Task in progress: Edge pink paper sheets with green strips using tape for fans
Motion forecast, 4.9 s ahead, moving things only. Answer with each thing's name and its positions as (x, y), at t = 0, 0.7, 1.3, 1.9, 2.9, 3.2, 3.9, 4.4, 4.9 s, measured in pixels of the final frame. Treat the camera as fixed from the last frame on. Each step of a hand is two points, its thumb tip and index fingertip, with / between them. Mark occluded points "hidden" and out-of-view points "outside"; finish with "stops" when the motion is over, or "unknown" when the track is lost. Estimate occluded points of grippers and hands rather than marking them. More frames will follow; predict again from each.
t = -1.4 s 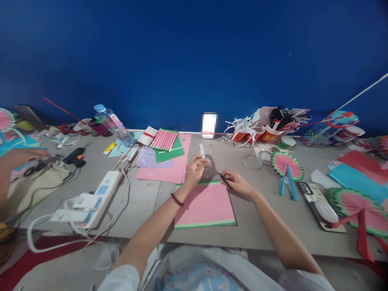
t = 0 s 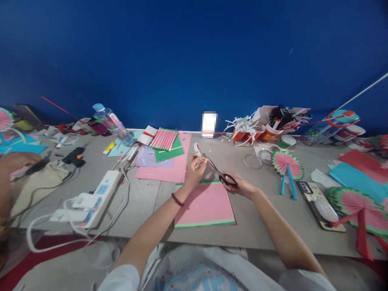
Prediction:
black-handled scissors: (219, 174) (223, 168) (224, 170) (224, 170) (229, 165) (226, 167) (239, 160) (224, 170) (221, 174)
roll of white tape: (198, 150) (193, 150) (202, 149) (202, 149) (211, 154) stops
left hand: (206, 161)/(207, 161) (200, 157)/(202, 161) (205, 163)/(207, 163) (206, 163)/(208, 164) (216, 170)/(216, 168) (217, 173)/(218, 171) (210, 164)/(206, 164) (208, 161)/(207, 157) (206, 160)/(206, 157)
right hand: (225, 178)/(224, 183) (227, 173)/(224, 178) (230, 173)/(225, 179) (230, 173)/(225, 179) (222, 172)/(227, 167) (220, 173)/(226, 169) (233, 164)/(240, 163) (226, 174)/(226, 176) (227, 177)/(223, 185)

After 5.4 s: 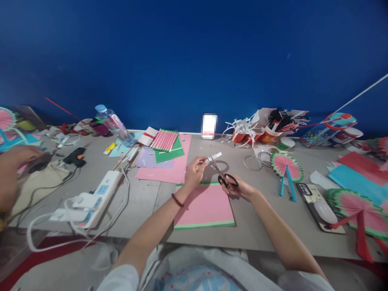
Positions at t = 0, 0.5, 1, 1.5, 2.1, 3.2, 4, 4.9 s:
black-handled scissors: (221, 175) (220, 173) (220, 173) (220, 174) (220, 174) (224, 170) (221, 176) (225, 167)
roll of white tape: (215, 157) (215, 157) (214, 156) (214, 157) (213, 156) (203, 158) stops
right hand: (225, 176)/(222, 184) (224, 178)/(222, 183) (224, 178)/(223, 183) (224, 179)/(223, 183) (224, 179)/(223, 183) (228, 174)/(225, 180) (219, 180)/(222, 182) (225, 173)/(229, 174)

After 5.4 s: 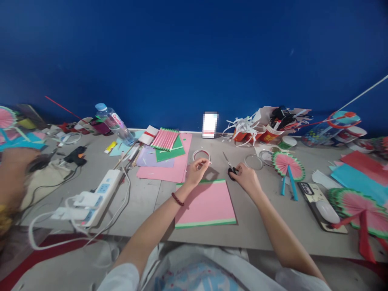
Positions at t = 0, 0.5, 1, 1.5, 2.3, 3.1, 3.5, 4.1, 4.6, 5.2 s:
left hand: (208, 162)/(210, 165) (215, 168)/(216, 173) (215, 171)/(220, 174) (210, 170)/(217, 168) (208, 212)/(211, 199) (208, 205)/(209, 199) (210, 203)/(209, 195) (210, 202)/(210, 191) (205, 196)/(207, 186) (204, 192)/(200, 183)
right hand: (231, 172)/(236, 171) (223, 172)/(221, 171) (222, 173)/(222, 175) (222, 174)/(223, 176) (213, 181)/(211, 183) (208, 179)/(207, 183) (207, 179)/(207, 183) (213, 182)/(208, 183) (213, 189)/(205, 185) (210, 184)/(208, 182)

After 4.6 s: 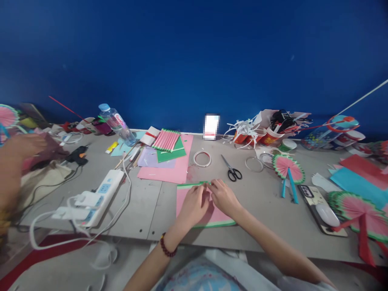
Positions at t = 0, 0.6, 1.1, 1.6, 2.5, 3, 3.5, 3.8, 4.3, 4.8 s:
left hand: (206, 197)/(208, 187) (205, 194)/(200, 184) (208, 193)/(204, 184) (205, 186)/(200, 187) (208, 185)/(208, 186) (209, 184)/(208, 184) (210, 184)/(208, 186) (209, 184)/(210, 183) (210, 182)/(210, 184) (211, 183)/(213, 180)
right hand: (214, 191)/(206, 186) (210, 186)/(208, 184) (211, 180)/(209, 183) (213, 182)/(210, 181) (211, 181)/(208, 184) (212, 180)/(208, 182) (212, 179)/(209, 182) (212, 179)/(209, 181) (213, 178)/(209, 180) (215, 177)/(213, 178)

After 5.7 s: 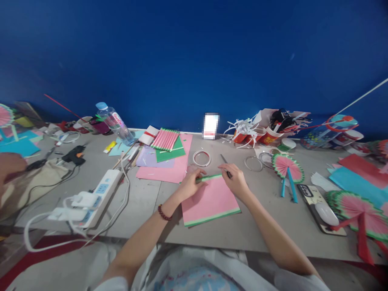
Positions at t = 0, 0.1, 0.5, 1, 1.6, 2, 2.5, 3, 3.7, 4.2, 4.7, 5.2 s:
left hand: (209, 183)/(206, 175) (210, 184)/(209, 178) (210, 187)/(212, 182) (210, 186)/(210, 180) (207, 181)/(210, 177) (207, 181)/(210, 177) (207, 179)/(209, 178) (206, 182)/(205, 183) (204, 181)/(205, 184) (206, 181)/(208, 182) (207, 179)/(209, 178) (202, 175)/(204, 174)
right hand: (224, 171)/(217, 169) (219, 172)/(214, 172) (215, 176)/(213, 180) (214, 182)/(212, 183) (212, 183)/(209, 182) (211, 183)/(208, 183) (213, 181)/(210, 184) (210, 183)/(209, 184) (214, 181)/(211, 183) (211, 179)/(210, 183) (214, 176)/(211, 177) (218, 173)/(214, 173)

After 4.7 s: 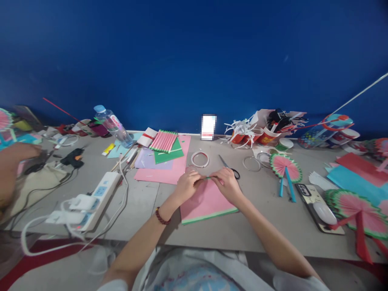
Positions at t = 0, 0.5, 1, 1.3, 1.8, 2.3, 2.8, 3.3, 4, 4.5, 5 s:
roll of white tape: (200, 159) (200, 159) (200, 159) (200, 159) (200, 159) (200, 159) (200, 159) (215, 155) (223, 152) stops
pink paper sheet with green edges: (207, 200) (209, 194) (208, 196) (208, 197) (210, 182) (195, 159) (170, 135) (179, 146) (198, 157) (200, 147) (202, 161)
left hand: (205, 180)/(207, 179) (200, 176)/(202, 175) (201, 177)/(203, 180) (203, 178)/(206, 175) (195, 169)/(191, 167) (176, 158)/(175, 158) (168, 155)/(166, 153) (175, 158)/(172, 154) (183, 161)/(184, 154) (197, 167)/(208, 161) (199, 179)/(200, 177)
right hand: (213, 177)/(209, 178) (216, 173)/(212, 174) (210, 177)/(208, 176) (213, 176)/(212, 180) (221, 169)/(218, 167) (226, 171)/(221, 167) (211, 170)/(206, 163) (213, 161)/(213, 162) (221, 153)/(222, 142) (220, 167)/(212, 163) (218, 178)/(214, 177)

